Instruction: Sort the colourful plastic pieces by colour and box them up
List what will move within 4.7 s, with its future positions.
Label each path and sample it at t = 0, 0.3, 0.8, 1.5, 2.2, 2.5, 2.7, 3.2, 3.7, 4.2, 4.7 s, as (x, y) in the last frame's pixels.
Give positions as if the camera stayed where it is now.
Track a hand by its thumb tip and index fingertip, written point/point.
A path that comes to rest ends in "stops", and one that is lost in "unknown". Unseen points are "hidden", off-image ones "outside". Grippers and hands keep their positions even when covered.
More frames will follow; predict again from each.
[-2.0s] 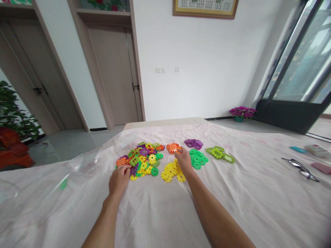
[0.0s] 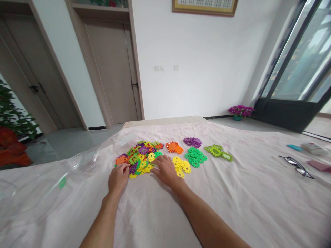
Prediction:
yellow plastic snowflake piece: (148, 168) (149, 169) (160, 159) hidden hidden hidden hidden hidden hidden hidden hidden
green plastic snowflake piece: hidden hidden hidden hidden hidden hidden hidden (147, 170) (147, 170) (147, 170) (151, 164)
right hand: (151, 169)/(152, 163) (148, 173)/(149, 169) (163, 156)/(160, 154) (160, 164)/(155, 162) (147, 174)/(145, 168) (145, 175)/(144, 167) (146, 175)/(146, 171) (151, 163)/(150, 164) (173, 154)/(168, 155) (147, 176)/(147, 166) (152, 164)/(151, 165)

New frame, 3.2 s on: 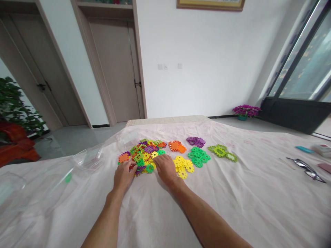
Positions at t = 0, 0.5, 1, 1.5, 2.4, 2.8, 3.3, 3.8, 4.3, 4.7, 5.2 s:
green plastic snowflake piece: (149, 169) (149, 169) (149, 169) (154, 163) hidden hidden hidden hidden hidden hidden hidden
yellow plastic snowflake piece: hidden hidden hidden (149, 166) (149, 166) (149, 166) (147, 167) (154, 160) (174, 163) hidden hidden
right hand: (154, 162)/(153, 163) (176, 153)/(171, 154) (150, 174)/(150, 165) (155, 163)/(154, 164) (188, 149)/(183, 146) (152, 169)/(150, 162) (148, 170)/(147, 168) (157, 158)/(157, 161) (173, 152)/(174, 160) (154, 174)/(151, 174) (153, 170)/(150, 171)

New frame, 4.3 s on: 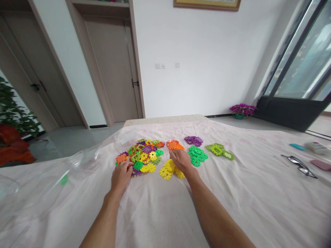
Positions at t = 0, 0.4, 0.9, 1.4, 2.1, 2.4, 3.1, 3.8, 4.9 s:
yellow plastic snowflake piece: (145, 168) (145, 168) (146, 167) (168, 164) hidden hidden hidden hidden hidden
yellow plastic snowflake piece: (151, 168) (151, 168) (151, 168) (151, 168) (151, 168) (151, 168) (150, 170) (160, 169) hidden
right hand: (171, 152)/(172, 160) (152, 174)/(149, 174) (151, 170)/(148, 171) (166, 156)/(167, 163) (154, 165)/(153, 154) (154, 163)/(154, 165) (150, 174)/(150, 168) (161, 158)/(163, 165) (142, 174)/(146, 174)

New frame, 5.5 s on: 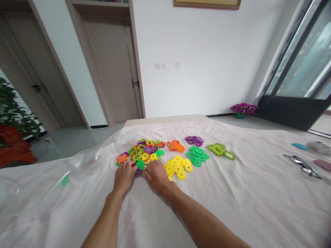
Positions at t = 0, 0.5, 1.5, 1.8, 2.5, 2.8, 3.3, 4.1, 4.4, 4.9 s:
purple plastic snowflake pieces: (139, 172) (140, 172) (177, 155) (178, 159) (192, 139) (192, 139) hidden hidden hidden hidden
small stack of green plastic snowflake pieces: (141, 165) (141, 165) (141, 165) (141, 165) (141, 165) (141, 165) (141, 165) (141, 165) (142, 169) (140, 176)
left hand: (135, 166)/(134, 164) (137, 166)/(134, 165) (135, 167)/(134, 165) (135, 167)/(134, 165) (135, 167)/(134, 165) (135, 167)/(134, 165) (127, 165)/(130, 163) stops
right hand: (144, 171)/(146, 175) (145, 171)/(145, 172) (184, 155)/(183, 156) (182, 157)/(182, 156) (190, 145)/(192, 144) (181, 149)/(182, 146) (159, 160)/(156, 157) (149, 174)/(152, 169) (150, 172)/(148, 170) (144, 179)/(143, 171)

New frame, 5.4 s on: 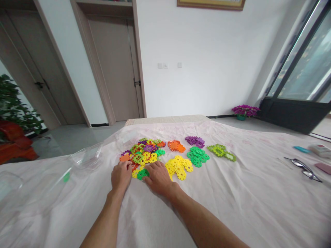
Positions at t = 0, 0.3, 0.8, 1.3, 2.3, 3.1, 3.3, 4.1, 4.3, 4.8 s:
small stack of green plastic snowflake pieces: (143, 174) (142, 174) (141, 176) (149, 165) (181, 149) (187, 149) (192, 148) (195, 152) hidden hidden
left hand: (130, 165)/(132, 164) (130, 165)/(132, 164) (130, 165)/(132, 165) (130, 165)/(132, 164) (130, 165)/(131, 164) (130, 165)/(131, 165) (130, 165)/(131, 164) (131, 165)/(132, 162) (135, 165)/(135, 156) (134, 166)/(138, 164)
right hand: (143, 179)/(145, 171) (144, 178)/(144, 168) (142, 176)/(143, 173) (152, 165)/(150, 165) (183, 149)/(183, 149) (190, 148)/(189, 147) (195, 148)/(196, 145) (170, 158)/(163, 156) (165, 162)/(158, 162) (162, 165)/(154, 165)

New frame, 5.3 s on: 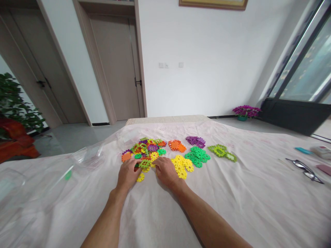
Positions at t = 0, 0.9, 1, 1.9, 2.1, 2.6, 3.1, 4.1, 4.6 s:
lime green plastic snowflake pieces: (145, 164) (152, 159) (157, 157) (210, 150) stops
left hand: (141, 167)/(142, 162) (141, 164)/(146, 157) (141, 163)/(145, 158) (135, 163)/(139, 160) (132, 162)/(136, 159) (142, 164)/(144, 162) (140, 165)/(141, 163) (136, 163)/(138, 161) (136, 164)/(138, 161)
right hand: (157, 167)/(152, 165) (158, 160)/(157, 160) (162, 157)/(161, 156) (184, 147)/(184, 144) (166, 154)/(163, 152) (154, 167)/(154, 163) (158, 158)/(156, 159) (155, 160)/(154, 155) (154, 162)/(156, 159)

